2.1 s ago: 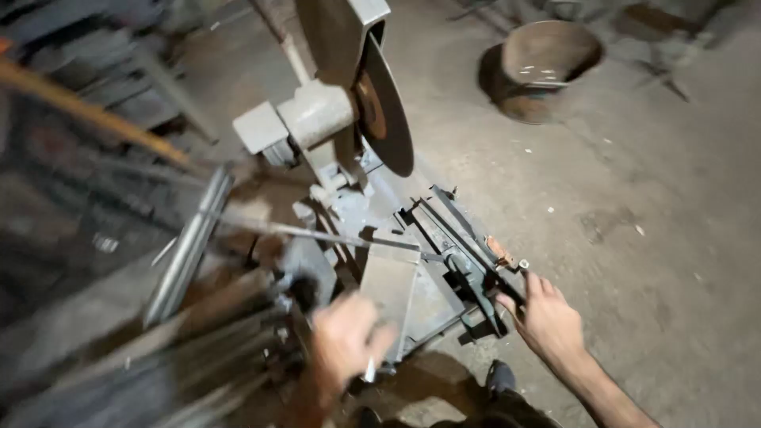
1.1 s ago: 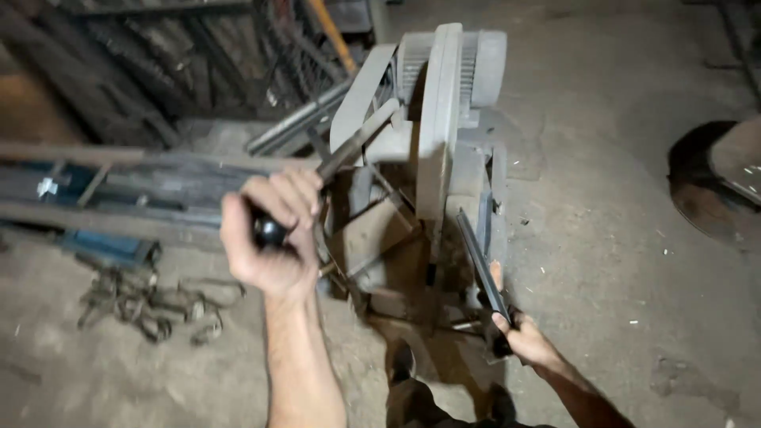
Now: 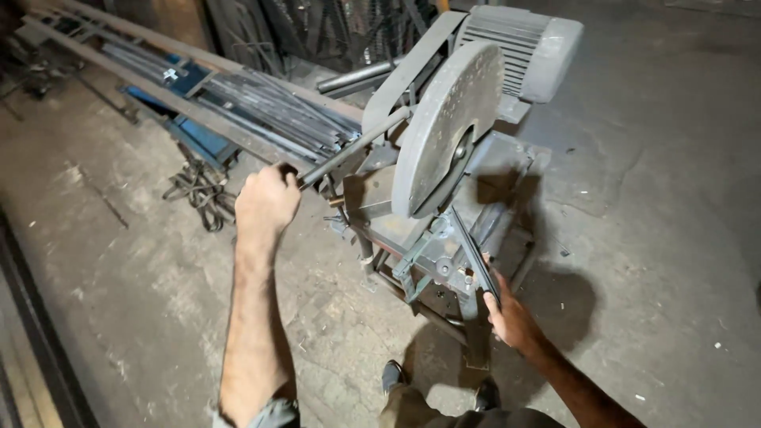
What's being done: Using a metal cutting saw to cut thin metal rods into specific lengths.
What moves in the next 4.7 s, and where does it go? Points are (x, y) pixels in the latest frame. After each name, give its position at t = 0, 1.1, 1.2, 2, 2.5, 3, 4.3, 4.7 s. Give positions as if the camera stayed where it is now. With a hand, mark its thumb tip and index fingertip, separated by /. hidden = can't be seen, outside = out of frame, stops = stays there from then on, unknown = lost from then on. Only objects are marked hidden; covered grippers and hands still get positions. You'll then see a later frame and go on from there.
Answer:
grey chop saw head with blade and lever: (442, 121) (466, 116) (465, 115) (461, 117) (461, 114) (462, 108) stops
short dark metal rod: (477, 259) (483, 250) (483, 251) (495, 264) (493, 260) (495, 260) (487, 259) (486, 259)
left hand: (290, 174)/(293, 172) (313, 161)/(300, 170) (311, 159)/(297, 178) (317, 158)/(299, 173) (316, 156)/(298, 174) (317, 154)/(298, 171) stops
right hand: (486, 296)/(492, 276) (489, 275)/(493, 249) (492, 277)/(494, 248) (490, 273)/(490, 248) (487, 263)/(482, 240) (494, 250)/(482, 235) (470, 256)/(476, 253) (470, 260)/(478, 257)

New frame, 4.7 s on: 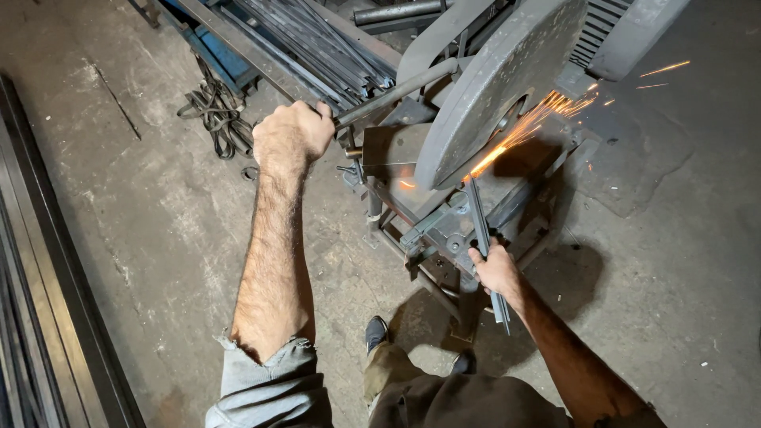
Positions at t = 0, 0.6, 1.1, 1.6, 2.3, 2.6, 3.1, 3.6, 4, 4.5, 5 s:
short dark metal rod: (487, 253) (488, 251) (491, 251) (491, 252) (491, 253) (490, 254) (492, 254) (493, 253) (495, 257) (498, 256) (504, 257)
left hand: (321, 103)/(302, 124) (318, 105)/(299, 130) (320, 102)/(301, 128) (321, 101)/(302, 130) (323, 105)/(303, 130) (321, 103)/(303, 131) (323, 105)/(304, 130) (319, 106)/(302, 134) (320, 106)/(302, 129) (316, 108)/(297, 136) (314, 112)/(297, 139)

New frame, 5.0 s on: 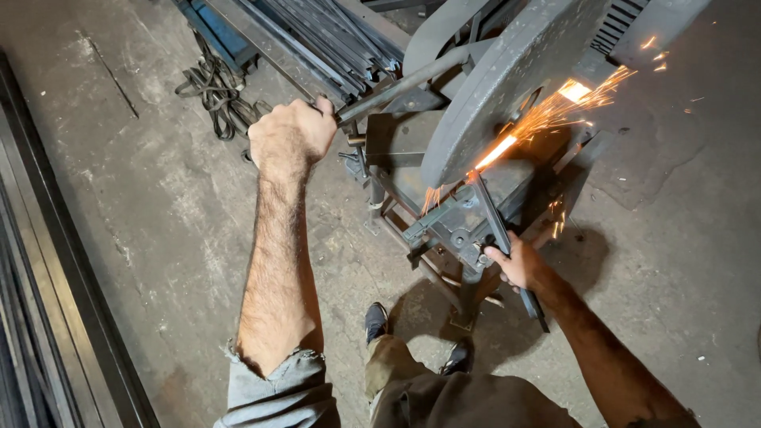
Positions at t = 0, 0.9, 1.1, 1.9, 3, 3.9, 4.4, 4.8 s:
right hand: (486, 251)/(496, 249) (494, 239)/(494, 245) stops

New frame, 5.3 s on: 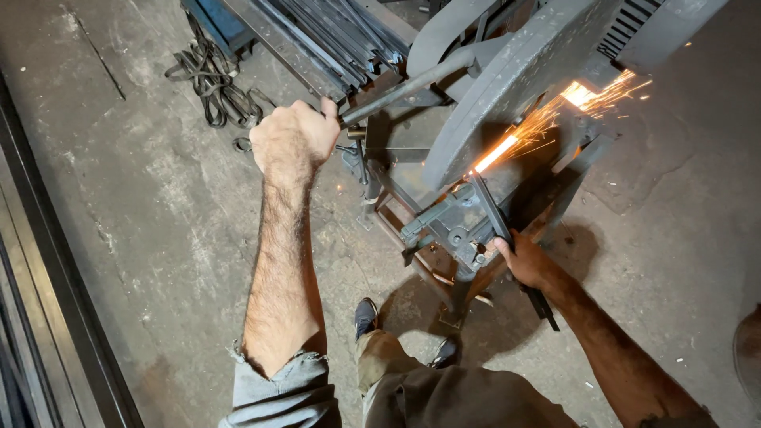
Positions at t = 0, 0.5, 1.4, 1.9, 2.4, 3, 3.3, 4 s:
left hand: (326, 99)/(303, 127) (325, 100)/(304, 127) (325, 99)/(301, 130) (325, 101)/(299, 133) (326, 99)/(299, 136) (326, 103)/(295, 134) (326, 102)/(295, 142) (323, 104)/(293, 144)

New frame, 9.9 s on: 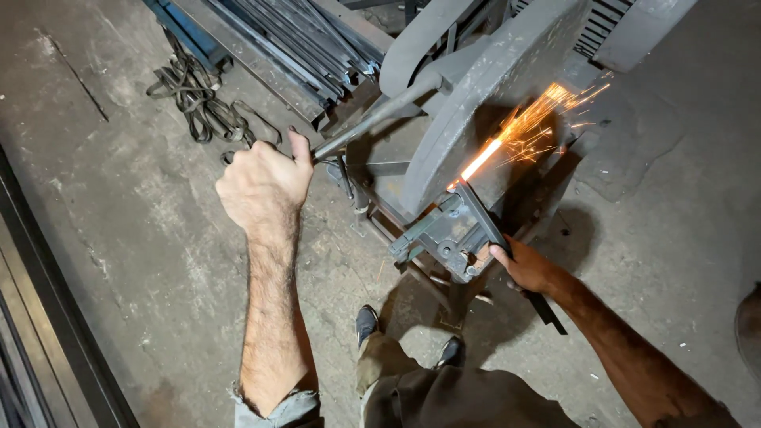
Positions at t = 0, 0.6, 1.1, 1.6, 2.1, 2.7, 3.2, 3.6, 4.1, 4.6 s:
grey chop saw head with blade and lever: (484, 94) (482, 98) (483, 97) (486, 101) (481, 114) outside (529, 10) (507, 25) stops
short dark metal rod: (511, 257) (509, 259) (509, 260) (512, 263) (513, 279) (482, 283) (465, 240) (446, 230) (444, 243) (444, 243)
left hand: (294, 133)/(269, 166) (296, 136)/(272, 171) (298, 136)/(273, 166) (300, 138)/(276, 171) (298, 141)/(267, 158) outside outside (269, 143)/(266, 121) (272, 204)/(275, 202) (298, 161)/(306, 162)
right hand: (493, 249)/(488, 250) (491, 250)/(488, 251) (492, 251)/(489, 254) (494, 252)/(493, 254) (497, 268)/(500, 271) (466, 250)/(481, 244) (440, 232)/(472, 237) (413, 224)/(439, 227) (299, 283)/(307, 287) (324, 208)/(338, 210)

